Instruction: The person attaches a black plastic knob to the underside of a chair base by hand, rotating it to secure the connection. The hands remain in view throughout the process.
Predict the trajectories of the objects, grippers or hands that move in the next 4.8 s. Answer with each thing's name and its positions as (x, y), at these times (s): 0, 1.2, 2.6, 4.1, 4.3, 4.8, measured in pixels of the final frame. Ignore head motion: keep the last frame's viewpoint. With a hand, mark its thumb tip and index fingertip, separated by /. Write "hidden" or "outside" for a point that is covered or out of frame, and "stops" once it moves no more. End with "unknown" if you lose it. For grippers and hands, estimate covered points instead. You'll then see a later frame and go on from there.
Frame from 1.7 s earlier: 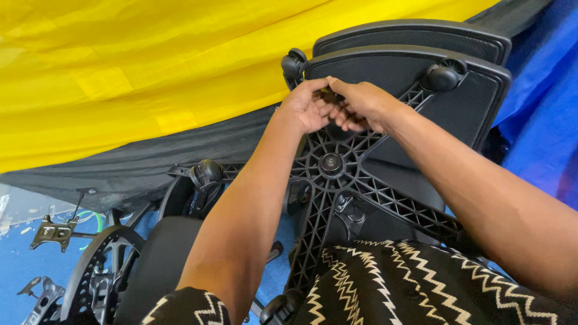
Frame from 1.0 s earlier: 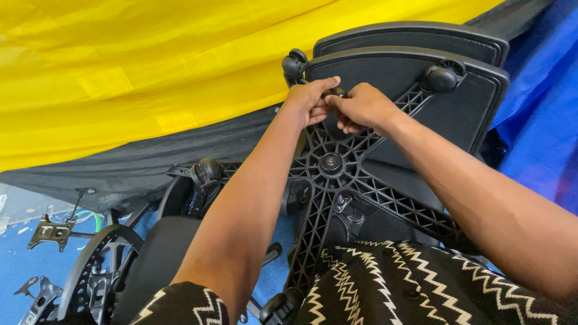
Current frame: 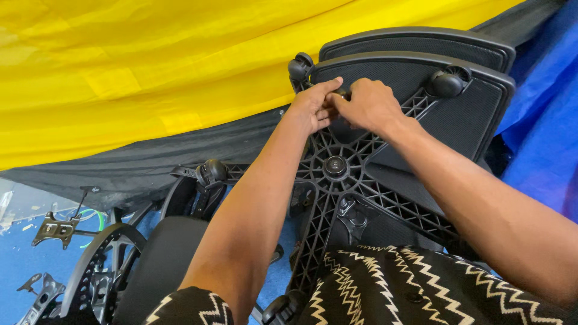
screwdriver with a black knob-like handle: (341, 94) (328, 106) (340, 92) (342, 87) (340, 90) (328, 95)
left hand: (339, 82)/(333, 95) (327, 89)/(331, 97) (333, 79)/(334, 91) (329, 79)/(330, 87) (329, 76)/(337, 90) (320, 83)/(333, 90)
right hand: (334, 98)/(356, 115) (329, 96)/(330, 120) (335, 99)/(350, 117) (335, 87)/(354, 113) (335, 89)/(351, 111) (333, 83)/(334, 113)

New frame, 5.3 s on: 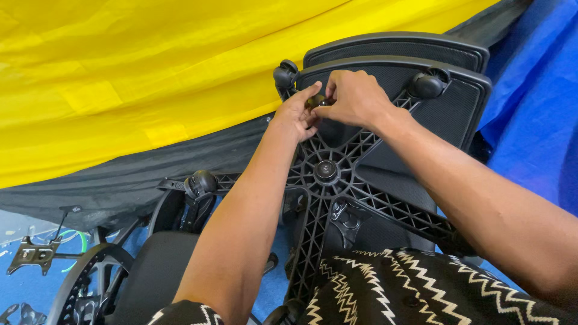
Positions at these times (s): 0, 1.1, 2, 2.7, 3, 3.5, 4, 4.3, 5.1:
screwdriver with a black knob-like handle: (320, 102) (321, 100) (321, 99) (326, 104) (323, 107) (331, 93) (324, 103) (332, 101) (324, 106)
left hand: (319, 83)/(317, 98) (315, 86)/(324, 94) (314, 87)/(327, 95) (321, 91)/(321, 104) (318, 95)/(323, 99) (318, 90)/(325, 94) (320, 90)/(329, 105) (325, 90)/(326, 103) (316, 90)/(336, 96)
right hand: (320, 113)/(336, 99) (323, 84)/(331, 121) (323, 90)/(326, 119) (321, 110)/(343, 108) (324, 98)/(339, 123) (339, 77)/(333, 102) (325, 98)/(330, 127) (325, 110)/(344, 127) (325, 91)/(323, 124)

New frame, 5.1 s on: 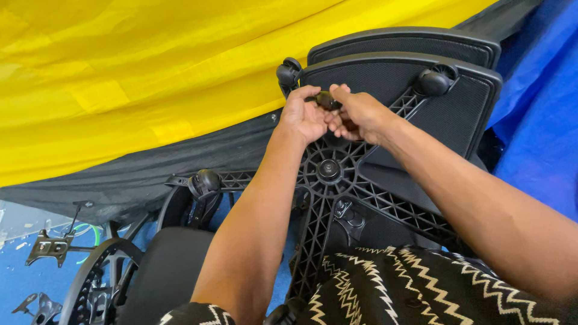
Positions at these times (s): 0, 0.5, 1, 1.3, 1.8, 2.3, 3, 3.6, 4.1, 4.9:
screwdriver with a black knob-like handle: (327, 100) (329, 90) (326, 90) (321, 93) (326, 89) (327, 88) (325, 81) (326, 92) (319, 92) (328, 95)
left hand: (319, 84)/(340, 89) (317, 78)/(332, 86) (314, 75)/(320, 91) (315, 85)/(323, 86) (315, 79)/(321, 89) (316, 79)/(323, 88) (314, 75)/(325, 74) (319, 81)/(321, 91) (317, 87)/(324, 93) (322, 82)/(327, 94)
right hand: (329, 85)/(327, 119) (332, 77)/(329, 110) (321, 86)/(341, 104) (323, 84)/(338, 117) (326, 100)/(339, 85) (328, 96)/(339, 84) (323, 79)/(342, 91) (319, 92)/(342, 105) (328, 90)/(343, 112) (325, 99)/(344, 100)

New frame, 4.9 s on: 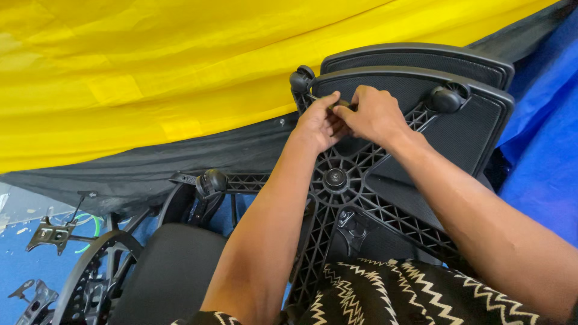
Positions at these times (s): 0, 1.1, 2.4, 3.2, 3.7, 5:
screwdriver with a black knob-like handle: (341, 107) (338, 109) (333, 108) (332, 103) (327, 103) (334, 102)
left hand: (337, 93)/(340, 105) (336, 93)/(338, 104) (323, 95)/(333, 100) (329, 89)/(331, 96) (328, 90)/(330, 98) (332, 84)/(326, 106)
right hand: (339, 110)/(358, 112) (341, 119)/(355, 103) (334, 92)/(340, 110) (338, 89)/(337, 117) (325, 92)/(329, 115) (326, 110)/(349, 91)

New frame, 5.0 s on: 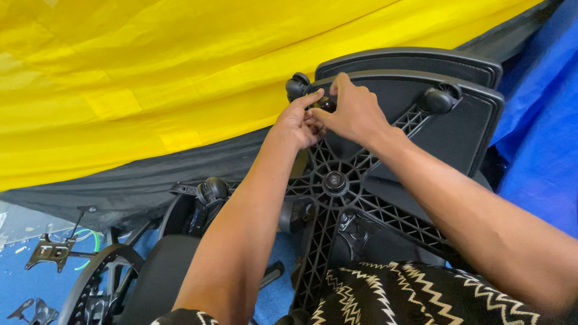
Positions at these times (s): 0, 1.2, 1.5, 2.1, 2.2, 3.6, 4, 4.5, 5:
screwdriver with a black knob-like handle: (325, 105) (326, 115) (325, 115) (324, 116) (325, 118) (410, 133) (420, 114) (435, 71) (436, 73)
left hand: (324, 87)/(318, 109) (326, 101)/(321, 110) (317, 108)/(327, 110) (320, 106)/(329, 110) (324, 105)/(325, 113) (409, 128)/(412, 148) (409, 113)/(429, 102) (444, 77)/(435, 67) (438, 70)/(436, 58)
right hand: (316, 112)/(338, 93) (318, 123)/(336, 104) (329, 106)/(327, 121) (327, 107)/(322, 117) (328, 107)/(320, 122) (401, 143)/(392, 151) (434, 106)/(415, 125) (438, 105)/(456, 95) (420, 96)/(439, 84)

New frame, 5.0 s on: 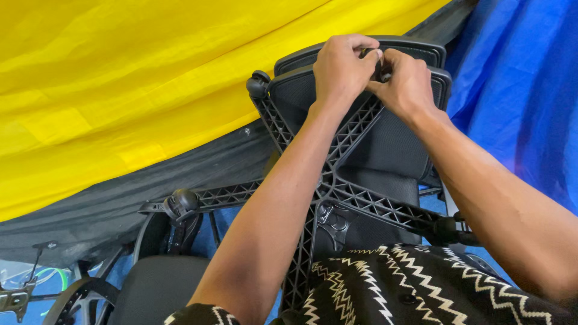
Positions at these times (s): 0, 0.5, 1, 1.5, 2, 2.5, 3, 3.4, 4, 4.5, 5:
screwdriver with a black knob-like handle: (376, 59) (361, 68) (360, 73) (361, 76) (361, 80) (366, 76) (370, 76) (369, 78) (367, 74) (369, 68) (370, 67)
left hand: (377, 55)/(373, 44) (369, 72)/(362, 58) (370, 76)/(359, 65) (367, 83)/(365, 65) (368, 88)/(364, 73) (372, 87)/(372, 69) (375, 83)/(370, 66) (371, 87)/(371, 70) (369, 85)/(366, 63) (372, 75)/(372, 56) (375, 74)/(372, 57)
right hand: (365, 82)/(379, 69) (357, 86)/(366, 67) (359, 90)/(362, 72) (363, 94)/(364, 61) (360, 94)/(365, 69) (365, 95)/(363, 78) (371, 97)/(367, 74) (369, 95)/(381, 78) (369, 94)/(368, 64) (368, 91)/(373, 68) (368, 91)/(377, 67)

